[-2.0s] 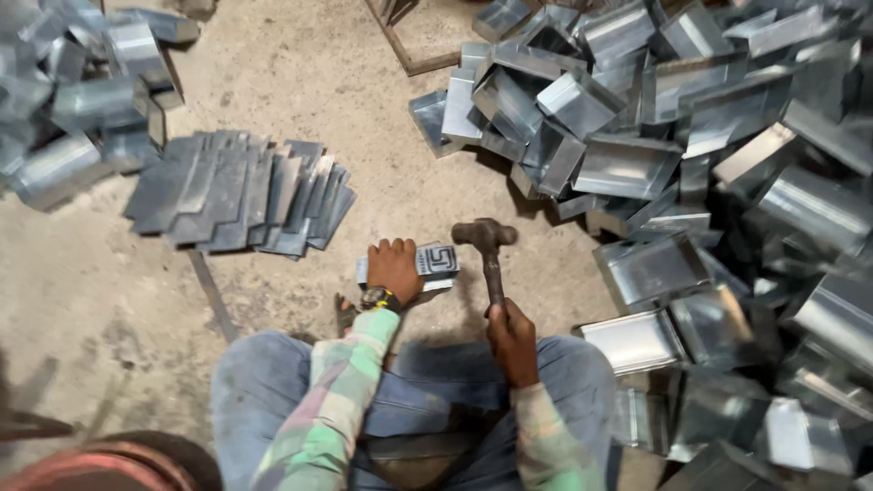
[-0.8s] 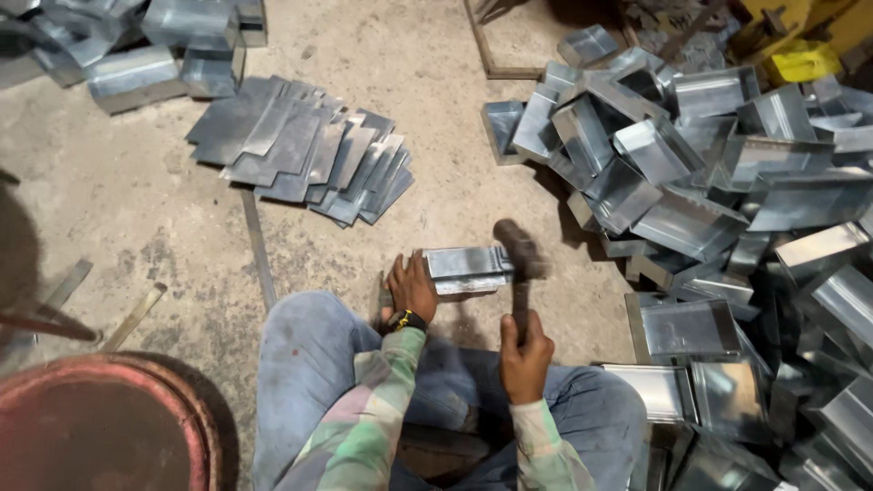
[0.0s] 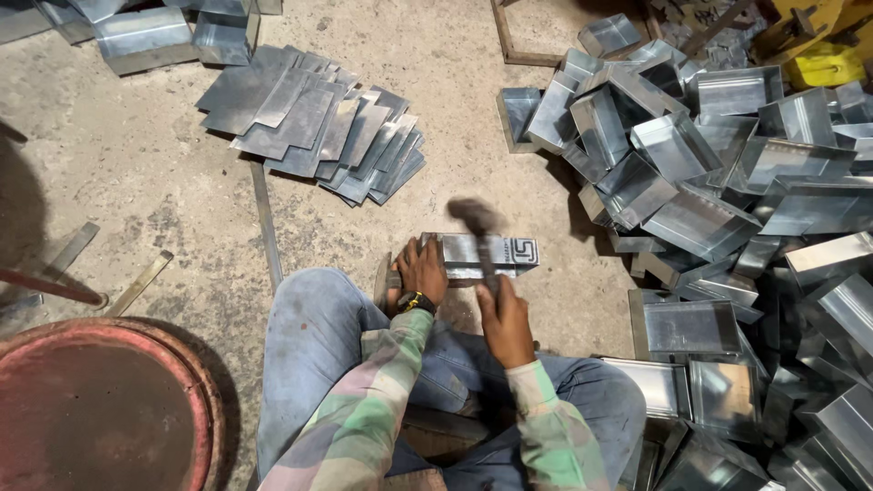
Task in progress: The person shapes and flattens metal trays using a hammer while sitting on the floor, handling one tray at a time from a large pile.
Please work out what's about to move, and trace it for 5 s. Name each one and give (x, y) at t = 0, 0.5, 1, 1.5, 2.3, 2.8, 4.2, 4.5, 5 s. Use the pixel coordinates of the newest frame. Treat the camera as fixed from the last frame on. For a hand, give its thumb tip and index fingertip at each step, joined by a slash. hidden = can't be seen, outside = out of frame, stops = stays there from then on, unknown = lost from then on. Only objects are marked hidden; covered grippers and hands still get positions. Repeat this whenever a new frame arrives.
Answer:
ball-peen hammer: (484, 248) (468, 267) (487, 266) (574, 275) (645, 321) (589, 270) (562, 278) (582, 272) (508, 280)
galvanized metal tray with printed logo: (480, 255) (477, 249) (478, 244) (445, 249) (471, 254) (458, 244) (458, 243) (484, 245) (464, 256)
left hand: (442, 265)/(433, 235) (440, 264)/(432, 234) (435, 262)/(422, 234) (484, 254)/(476, 229) (499, 276)/(491, 221) (474, 247)/(471, 235) (470, 246)/(470, 226) (462, 254)/(452, 229) (458, 268)/(448, 241)
right hand: (483, 289)/(490, 282) (483, 307)/(497, 288) (491, 307)/(505, 283) (560, 314)/(573, 298) (604, 350)/(620, 333) (558, 298)/(554, 306) (549, 318)/(550, 305) (564, 331)/(596, 299) (510, 331)/(522, 300)

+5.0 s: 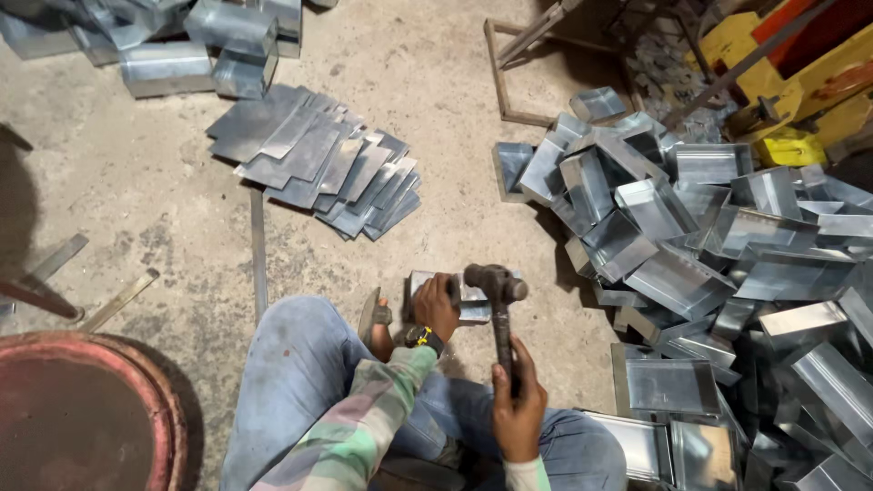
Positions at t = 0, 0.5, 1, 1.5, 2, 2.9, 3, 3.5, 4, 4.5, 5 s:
ball-peen hammer: (499, 316) (552, 312) (537, 362) (523, 361) (511, 358) (504, 361) (504, 361) (504, 350) (539, 326) (532, 314) (544, 309)
galvanized metal tray with printed logo: (460, 293) (462, 290) (441, 319) (300, 20) (270, 25) stops
galvanized metal tray: (621, 248) (621, 248) (621, 248) (621, 248) (621, 248) (622, 260) (615, 259) (463, 288) (471, 290) (472, 270) (471, 269)
left hand: (454, 304)/(446, 277) (453, 296)/(462, 274) (449, 331)/(432, 308) (289, 81)/(241, 98) (427, 282)/(417, 269) (614, 288)/(605, 263) (603, 294)/(599, 269) (516, 320)/(503, 308) (480, 292)/(460, 256) (484, 270)/(467, 238) (478, 269)/(466, 237)
right hand: (498, 366)/(512, 337) (544, 359)/(562, 335) (520, 354)/(528, 359) (506, 363)/(519, 362) (493, 370)/(513, 354) (488, 372)/(503, 359) (484, 372)/(504, 357) (489, 359)/(498, 358) (530, 343)/(534, 335) (533, 353)/(543, 334) (540, 347)/(552, 329)

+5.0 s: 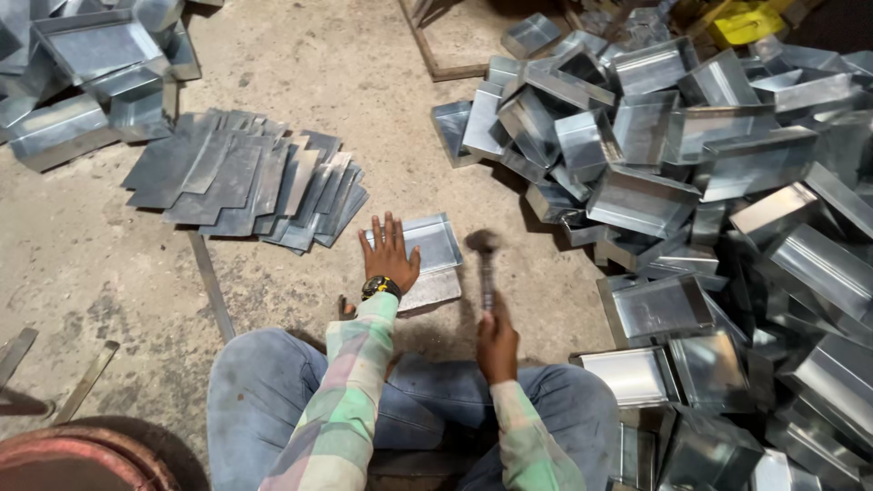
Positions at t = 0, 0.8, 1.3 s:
ball-peen hammer: (486, 273) (487, 273) (518, 270)
galvanized metal tray: (412, 248) (423, 280) (429, 268)
left hand: (415, 248)/(395, 218) (417, 279)/(403, 252) (448, 276)/(426, 236)
right hand: (489, 313)/(498, 291) (492, 305)/(498, 288) (515, 310)/(523, 289)

